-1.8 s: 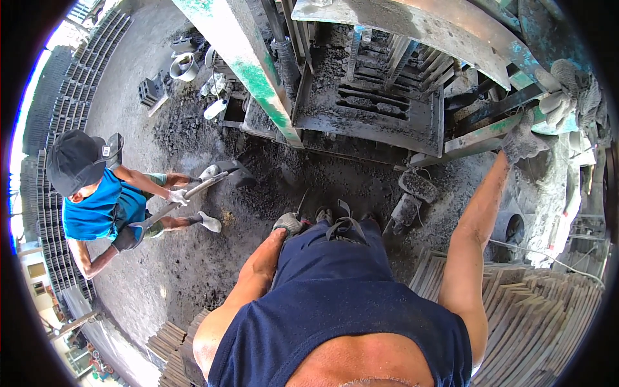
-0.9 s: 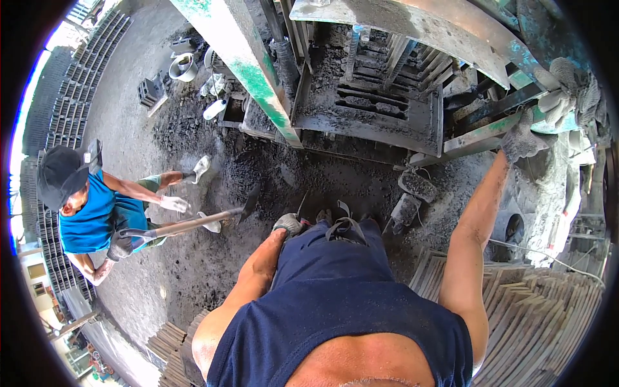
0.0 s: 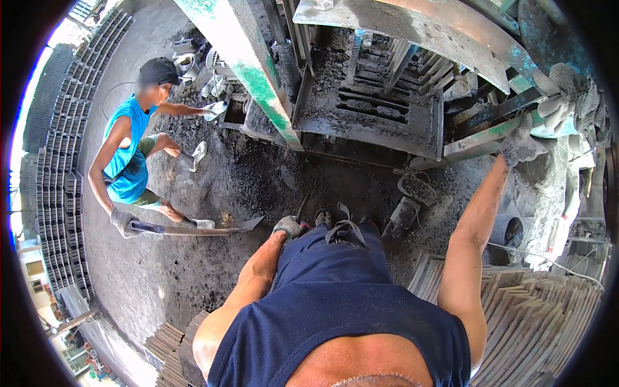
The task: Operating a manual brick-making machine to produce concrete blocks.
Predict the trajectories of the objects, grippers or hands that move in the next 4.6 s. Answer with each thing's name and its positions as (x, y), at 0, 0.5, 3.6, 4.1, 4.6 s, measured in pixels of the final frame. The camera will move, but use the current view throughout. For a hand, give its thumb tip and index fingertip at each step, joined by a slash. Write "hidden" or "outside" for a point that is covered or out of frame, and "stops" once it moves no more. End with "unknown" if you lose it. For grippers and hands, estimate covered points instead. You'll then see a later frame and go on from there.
flat metal scraper blade: (302, 207) (296, 214) (278, 262) (260, 261) (276, 259)
left hand: (306, 225)/(298, 224) (303, 230)/(294, 228) (283, 274)/(280, 275) (268, 272)/(265, 273) (284, 272)/(280, 272)

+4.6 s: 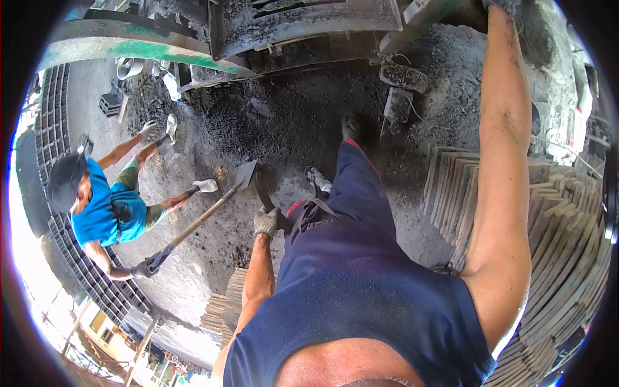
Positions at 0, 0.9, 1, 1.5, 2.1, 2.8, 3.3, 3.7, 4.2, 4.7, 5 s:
flat metal scraper blade: (265, 197) (265, 186) (267, 181) (268, 181) (266, 173) (277, 156) (263, 157) (252, 159) (259, 181) (267, 144) (278, 125)
left hand: (276, 208)/(273, 209) (276, 191)/(276, 193) (280, 189)/(278, 190) (285, 186)/(281, 189) (284, 178)/(281, 180) (289, 167)/(285, 168) (275, 169)/(271, 171) (266, 167)/(264, 168) (273, 188)/(270, 189) (283, 154)/(280, 155) (290, 137)/(287, 137)

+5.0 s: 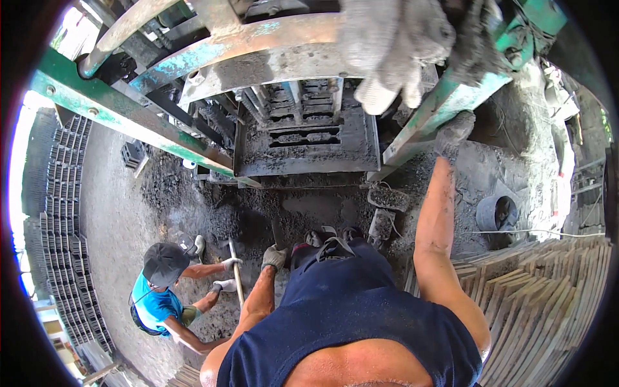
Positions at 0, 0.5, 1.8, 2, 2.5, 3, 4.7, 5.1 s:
flat metal scraper blade: (278, 236) (281, 250) (281, 250) (284, 249) (289, 246) (283, 245) (272, 221) (307, 198)
left hand: (285, 247)/(283, 247) (294, 259)/(291, 261) (296, 259)/(292, 257) (300, 259)/(295, 258) (304, 257)/(300, 257) (298, 254)/(292, 255) (287, 238)/(285, 236) (317, 217)/(317, 215)
right hand: (449, 107)/(455, 97) (459, 106)/(454, 95) (454, 105)/(443, 87) (456, 106)/(445, 89) (460, 109)/(449, 91) (462, 109)/(451, 89) (385, 176)/(390, 166) (318, 225)/(315, 225)

